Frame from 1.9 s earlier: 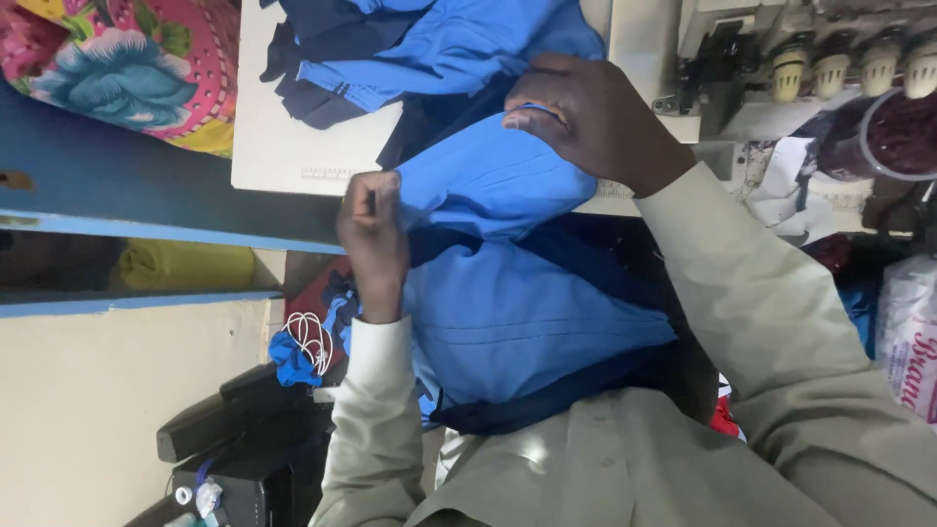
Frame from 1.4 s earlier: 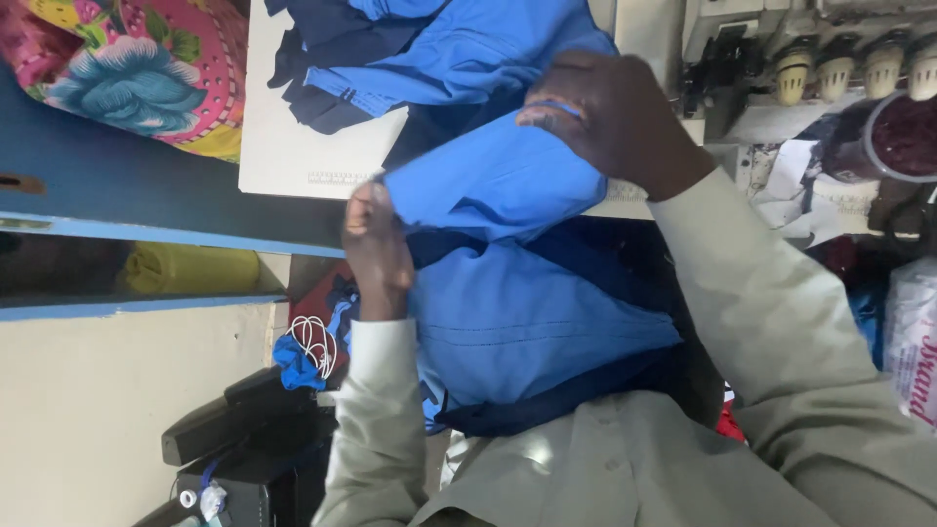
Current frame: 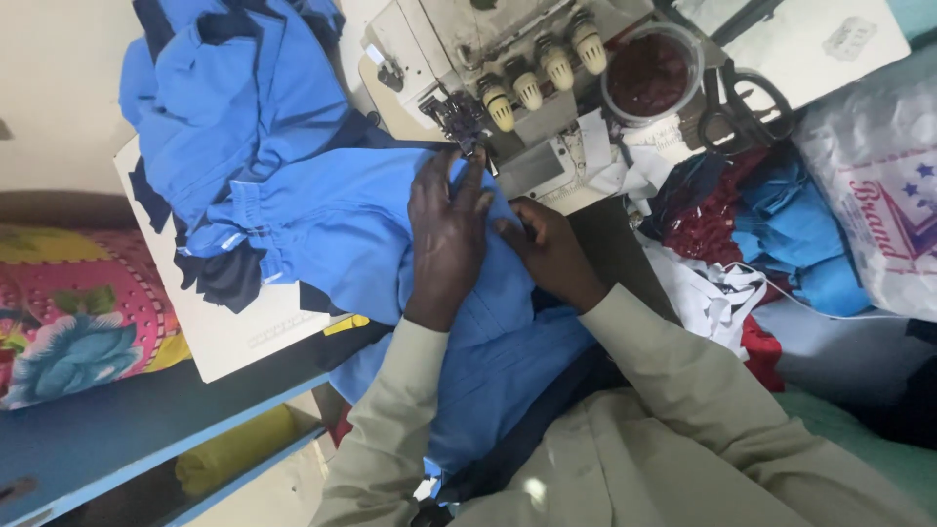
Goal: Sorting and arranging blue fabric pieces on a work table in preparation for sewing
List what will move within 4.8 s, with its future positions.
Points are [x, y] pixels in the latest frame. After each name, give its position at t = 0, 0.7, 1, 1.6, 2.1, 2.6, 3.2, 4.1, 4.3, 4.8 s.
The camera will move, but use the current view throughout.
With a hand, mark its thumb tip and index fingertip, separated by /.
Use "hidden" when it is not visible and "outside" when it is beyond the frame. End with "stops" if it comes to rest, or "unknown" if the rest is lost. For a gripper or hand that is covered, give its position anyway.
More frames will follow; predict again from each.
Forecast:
light blue and navy shorts: [373, 234] [357, 227] [354, 210] [352, 186] [359, 197] [386, 247] [397, 264] [422, 344] [423, 347] [414, 371]
left hand: [492, 189]/[484, 149] [454, 170]/[446, 136] [409, 109]/[390, 68] [402, 123]/[399, 111] [483, 179]/[468, 153] [512, 254]/[511, 231] [355, 244]/[346, 240] [389, 333]/[382, 316] [373, 325]/[372, 321] [376, 341]/[359, 321]
right hand: [492, 222]/[489, 216] [497, 211]/[495, 216] [491, 202]/[510, 218] [491, 188]/[497, 187] [507, 192]/[509, 183] [498, 191]/[502, 186] [497, 263]/[482, 257] [448, 299]/[456, 290] [444, 288]/[451, 283] [426, 288]/[434, 287]

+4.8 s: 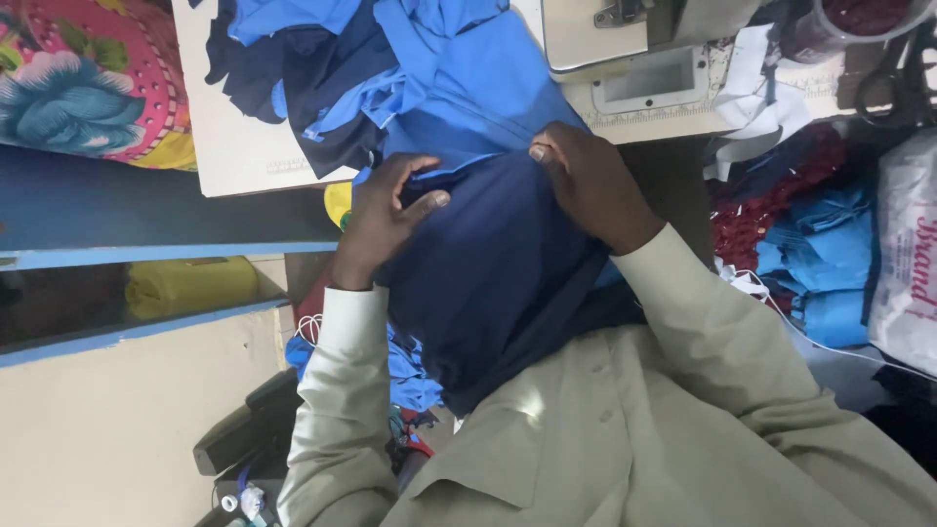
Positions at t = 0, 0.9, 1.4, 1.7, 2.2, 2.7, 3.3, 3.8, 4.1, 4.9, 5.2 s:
light blue and navy shorts: [476, 234] [542, 173] [555, 160] [548, 153] [538, 119] [556, 69] [585, 20] [527, 30] [506, 42] [533, 90] [502, 200]
left hand: [446, 190]/[434, 162] outside [647, 39]/[641, 22] [643, 45]/[655, 7] [628, 74]/[639, 29] outside outside [624, 36]/[634, 9] [565, 72]/[551, 67] [470, 68]/[487, 61] [441, 276]/[433, 281]
right hand: [529, 147]/[531, 152] [623, 178]/[637, 201] [624, 80]/[627, 77] [633, 71]/[631, 81] [636, 91]/[632, 104] [639, 80]/[654, 108] [641, 55]/[637, 77] [587, 89]/[587, 71] [607, 78]/[607, 67] [643, 154]/[623, 152] [653, 191]/[639, 192]

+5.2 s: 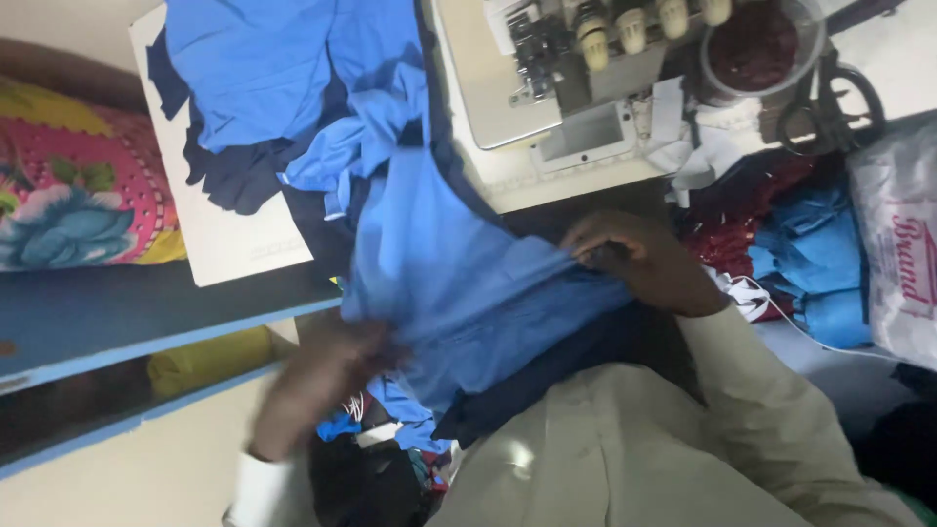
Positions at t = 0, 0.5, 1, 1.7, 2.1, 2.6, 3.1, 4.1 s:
light blue and navy shorts: [447, 278] [478, 332] [488, 341] stops
light blue and navy shorts: hidden [376, 184] [376, 184] [392, 192] [357, 180] [357, 180] [350, 210] [457, 199]
left hand: [401, 354]/[397, 358] [415, 284]/[415, 257] [361, 302]/[366, 295] [366, 172]/[363, 178] [288, 119]/[294, 128] [311, 195]/[304, 184] [247, 223]/[261, 227] [528, 100]/[512, 91]
right hand: [583, 257]/[571, 257] [481, 284]/[482, 245] [456, 281]/[460, 269] [381, 126]/[374, 125] [338, 90]/[332, 92] [309, 79]/[315, 74] [316, 169]/[329, 147] [558, 255]/[555, 243]

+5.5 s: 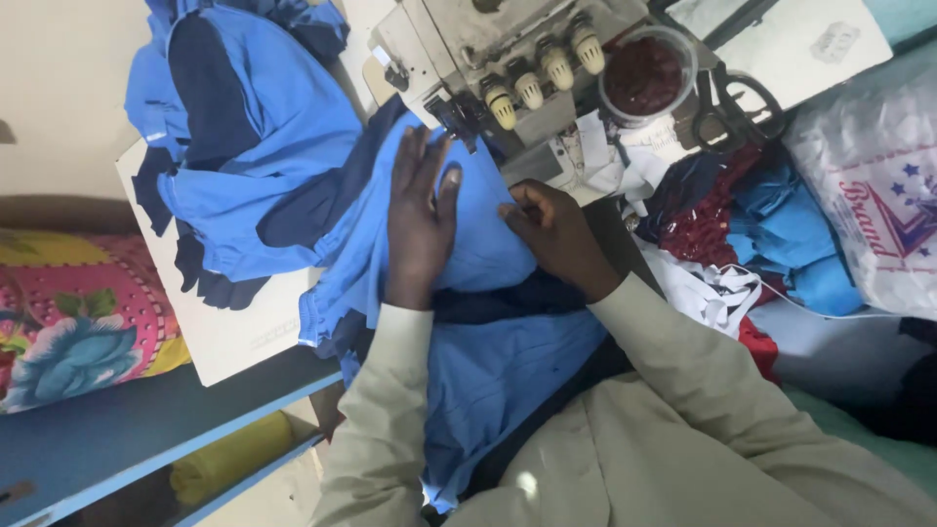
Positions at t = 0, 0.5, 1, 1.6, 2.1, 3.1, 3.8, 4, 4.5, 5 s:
light blue and navy shorts: [410, 234] [406, 188] [397, 209] [382, 208] [405, 258] [419, 347] [423, 356] [420, 355] [347, 347] [459, 296]
left hand: [456, 172]/[449, 137] [381, 72]/[377, 39] [506, 212]/[501, 192] [474, 174]/[465, 150] [521, 269]/[521, 254] [449, 470]/[440, 471] [369, 327]/[363, 308] [349, 330]/[344, 324] [186, 241]/[202, 242] [472, 164]/[457, 157]
right hand: [501, 207]/[502, 204] [491, 200]/[516, 217] [504, 202]/[505, 196] [501, 209]/[500, 196] [513, 183]/[511, 180] [520, 293]/[520, 295] [457, 292]/[454, 285] [444, 285]/[443, 277] [391, 319]/[415, 320] [566, 289]/[580, 296]

